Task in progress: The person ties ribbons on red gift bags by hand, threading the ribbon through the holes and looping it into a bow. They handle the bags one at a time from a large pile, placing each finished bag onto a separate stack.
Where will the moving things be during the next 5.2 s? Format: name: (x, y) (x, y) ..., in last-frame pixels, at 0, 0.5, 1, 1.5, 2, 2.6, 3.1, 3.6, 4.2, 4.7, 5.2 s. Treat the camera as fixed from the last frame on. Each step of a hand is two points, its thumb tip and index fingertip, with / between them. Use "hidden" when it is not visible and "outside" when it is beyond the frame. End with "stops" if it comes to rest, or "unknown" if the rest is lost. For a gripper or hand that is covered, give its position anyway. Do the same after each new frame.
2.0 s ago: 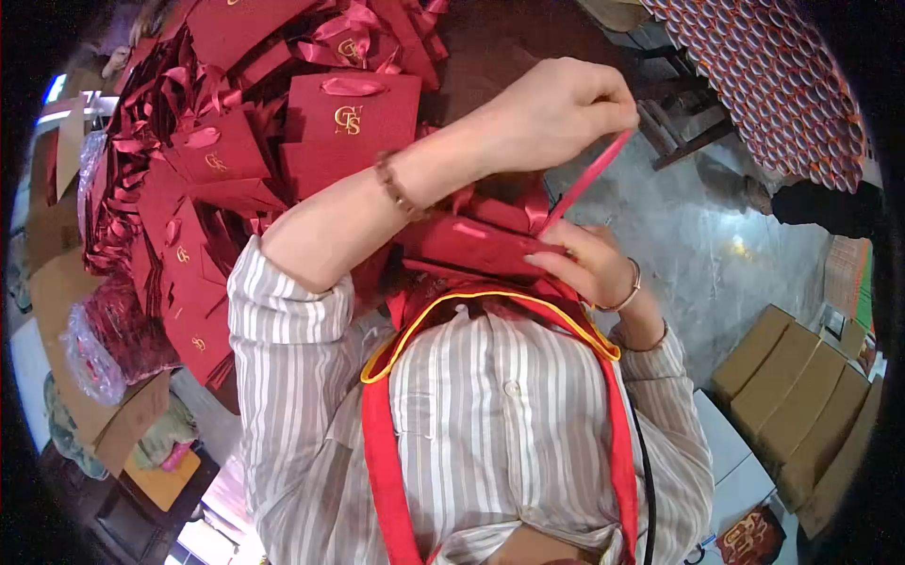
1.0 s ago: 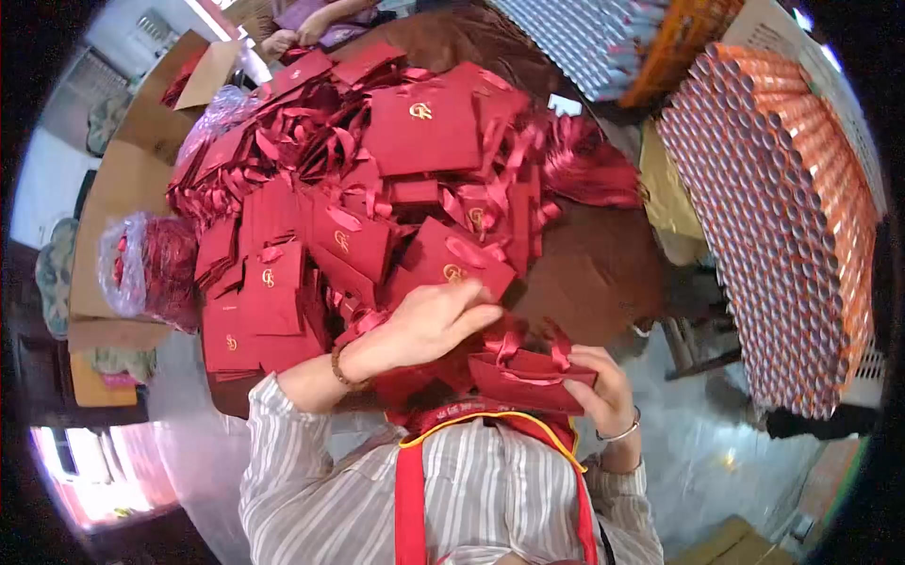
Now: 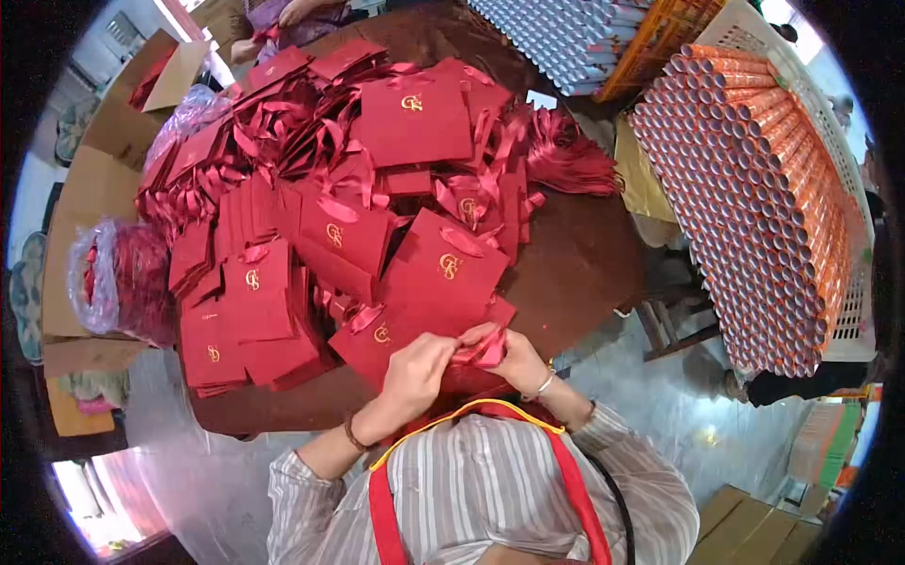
red gift bag with gold logo: (474, 376) (437, 399) (444, 399) (426, 373) hidden hidden hidden hidden hidden hidden hidden
red satin ribbon: (484, 349) (452, 354) hidden hidden hidden hidden hidden hidden hidden hidden hidden
red gift bag with ribbon handles: (257, 291) (257, 291) (257, 291) (257, 291) (270, 290) (275, 267) stops
red gift bag with gold logo: (213, 346) (213, 346) (213, 346) (213, 346) (213, 346) (213, 346) (213, 346) (205, 348) (187, 337) (459, 323) (596, 275)
left hand: (452, 352)/(453, 338) (443, 385)/(442, 386) (449, 358)/(445, 354) (410, 379)/(381, 317) (225, 311)/(216, 291) (243, 289)/(225, 276) (286, 298)/(260, 276) (215, 320)/(195, 309) (146, 363)/(141, 358) (441, 311)/(440, 272) (575, 276)/(574, 245)
right hand: (471, 361)/(465, 341) (463, 367)/(460, 353) (467, 356)/(466, 351) (470, 354)/(473, 338) (316, 331)/(296, 308) (338, 337)/(317, 309) (335, 332)/(318, 284) (327, 353)/(297, 318) (352, 385)/(329, 363) (496, 347)/(490, 302) (634, 299)/(635, 281)

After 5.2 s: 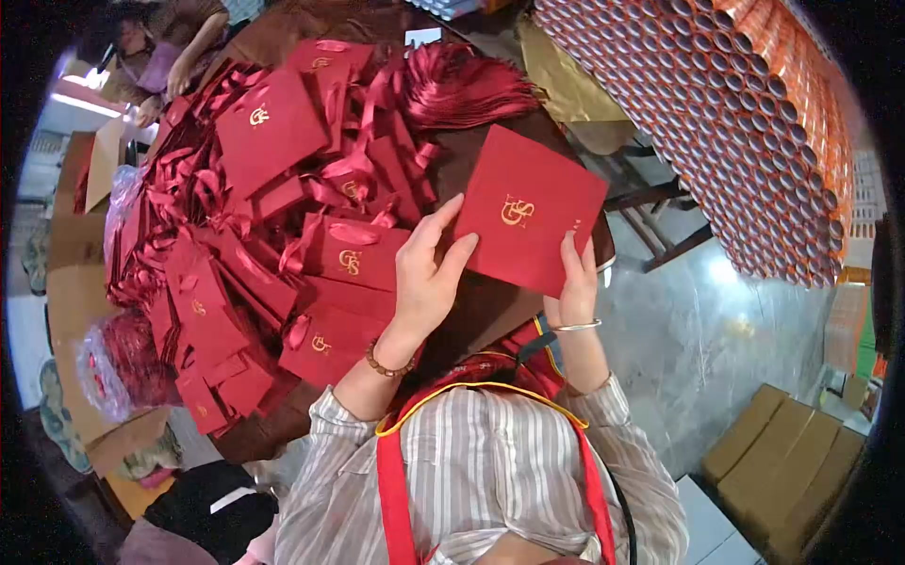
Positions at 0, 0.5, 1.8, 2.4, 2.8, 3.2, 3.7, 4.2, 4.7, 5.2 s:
red gift bag with gold logo: (527, 212) (517, 311) (513, 296) (523, 311) (535, 312) (518, 338) (522, 343) (520, 328) (511, 330) (507, 332)
red satin ribbon: hidden hidden hidden hidden (491, 129) (341, 47) (441, 235) (446, 240) (434, 248) (427, 250)
left hand: (467, 237)/(457, 199) (516, 260)/(526, 259) (501, 145)/(524, 112) (515, 161)/(521, 152) (500, 128)/(497, 125) (287, 17)/(296, 13) (497, 294)/(501, 290) (498, 300)/(501, 291) (484, 299)/(481, 293) (487, 298)/(485, 292)
right hand: (568, 237)/(569, 212) (556, 279)/(566, 255) (518, 262)/(531, 254) (533, 270)/(532, 270) (554, 279)/(550, 276) (520, 299)/(522, 302) (542, 300)/(534, 307) (524, 293)/(527, 294) (521, 287)/(510, 295) (509, 294)/(499, 297)

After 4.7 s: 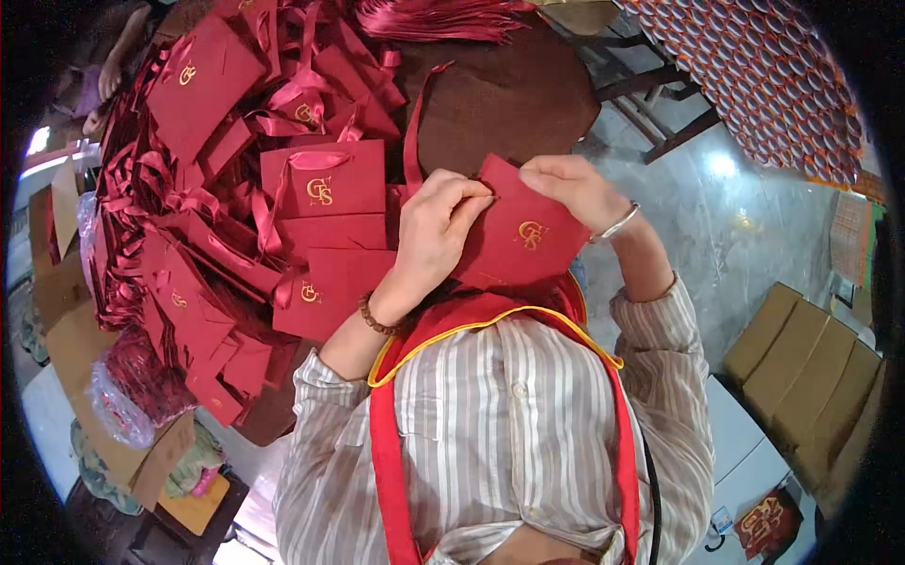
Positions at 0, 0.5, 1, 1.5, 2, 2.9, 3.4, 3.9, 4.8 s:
red gift bag with gold logo: (520, 232) (515, 236) (515, 242) (513, 241) (511, 243) (507, 241) (510, 245) (508, 247) (503, 250)
red satin ribbon: (412, 148) (403, 152) (405, 157) (405, 157) (406, 156) (405, 157) (397, 159) stops
left hand: (484, 197)/(479, 191) (487, 195)/(483, 189) (487, 197)/(483, 194) (480, 192)/(476, 190) (472, 198)/(470, 192) (466, 192)/(466, 187) (475, 197)/(473, 191) (481, 208)/(476, 204) (477, 198)/(472, 196)
right hand: (525, 177)/(513, 190) (513, 187)/(501, 193) (515, 208)/(498, 197) (514, 202)/(499, 196) (516, 186)/(502, 199) (502, 197)/(496, 199) (514, 186)/(501, 194) (511, 195)/(497, 196) (521, 226)/(499, 191)

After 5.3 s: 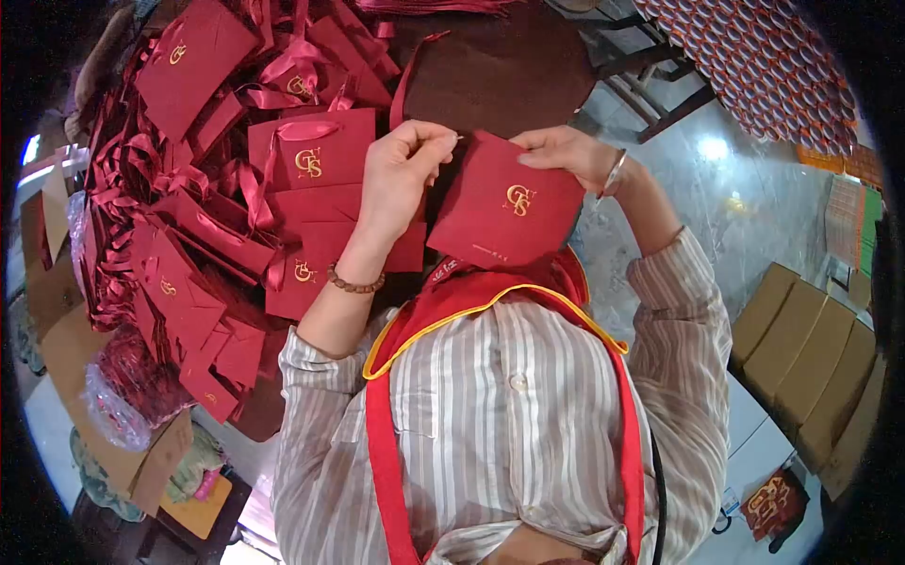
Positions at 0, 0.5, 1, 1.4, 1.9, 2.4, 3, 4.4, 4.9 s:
red gift bag with gold logo: (509, 202) (503, 207) (500, 211) (502, 214) (504, 214) (500, 215) (506, 216) stops
red satin ribbon: (397, 110) (394, 118) (392, 128) (392, 130) (396, 131) (400, 126) (399, 134) (404, 136) (384, 140)
left hand: (448, 139)/(453, 138) (459, 155)/(457, 154) (467, 169)/(465, 163) (471, 171)/(464, 169) (471, 171)/(466, 169) (453, 175)/(449, 165) (476, 180)/(471, 173) (487, 182)/(480, 178) (477, 193)/(483, 191)
right hand: (519, 161)/(497, 159) (506, 166)/(486, 163) (497, 177)/(477, 170) (501, 183)/(481, 165) (497, 177)/(486, 177) (499, 176)/(482, 173) (514, 170)/(499, 167) (516, 195)/(489, 175) (514, 188)/(494, 170)

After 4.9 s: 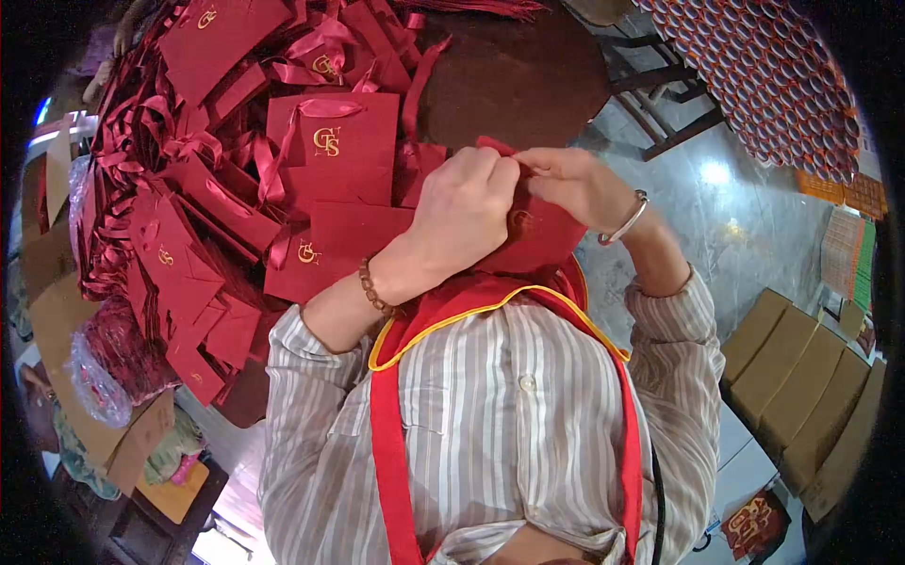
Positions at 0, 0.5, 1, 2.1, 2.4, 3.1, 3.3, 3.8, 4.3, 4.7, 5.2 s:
red satin ribbon: (409, 124) (422, 127) (425, 128) (430, 125) (429, 128) (412, 132) (420, 134) (423, 129) (431, 126) (430, 115) (492, 186)
left hand: (495, 186)/(501, 184) (509, 177)/(506, 172) (510, 177)/(505, 172) (497, 167)/(492, 167) (507, 179)/(501, 174) (507, 203)/(518, 198) (511, 185)/(514, 181) (507, 179)/(509, 166) (515, 157)/(525, 146) (515, 164)/(498, 176) (511, 168)/(500, 179)
right hand: (530, 185)/(511, 167) (536, 180)/(523, 165) (535, 181)/(525, 168) (540, 186)/(525, 168) (537, 186)/(520, 170) (546, 192)/(533, 175) (539, 195)/(532, 180) (543, 184)/(530, 164) (559, 191)/(536, 177) (543, 179)/(533, 169) (563, 169)/(559, 167)

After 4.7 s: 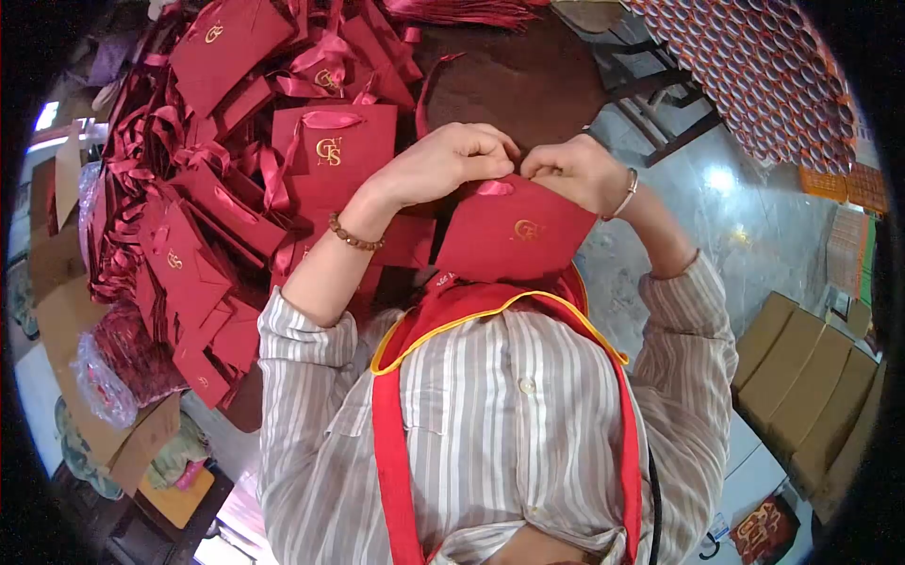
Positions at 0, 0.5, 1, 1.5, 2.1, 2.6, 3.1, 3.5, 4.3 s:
red satin ribbon: (424, 124) (487, 191) (476, 181) (471, 178) (509, 213) (481, 205) (498, 290) (447, 141) (510, 176)
left hand: (507, 169)/(491, 182) (503, 173)/(494, 184) (490, 156)/(490, 167) (476, 192)/(492, 133) (489, 250)/(513, 231) (456, 228)/(485, 203) (514, 304)/(532, 286) (358, 75)/(368, 34) (542, 208)/(538, 201)
right hand: (535, 183)/(525, 174) (556, 173)/(552, 172) (556, 214)/(554, 205) (565, 199)/(559, 190) (564, 203)/(557, 202) (567, 205)/(561, 201) (562, 198)/(558, 197) (558, 205)/(552, 197) (563, 211)/(555, 198)

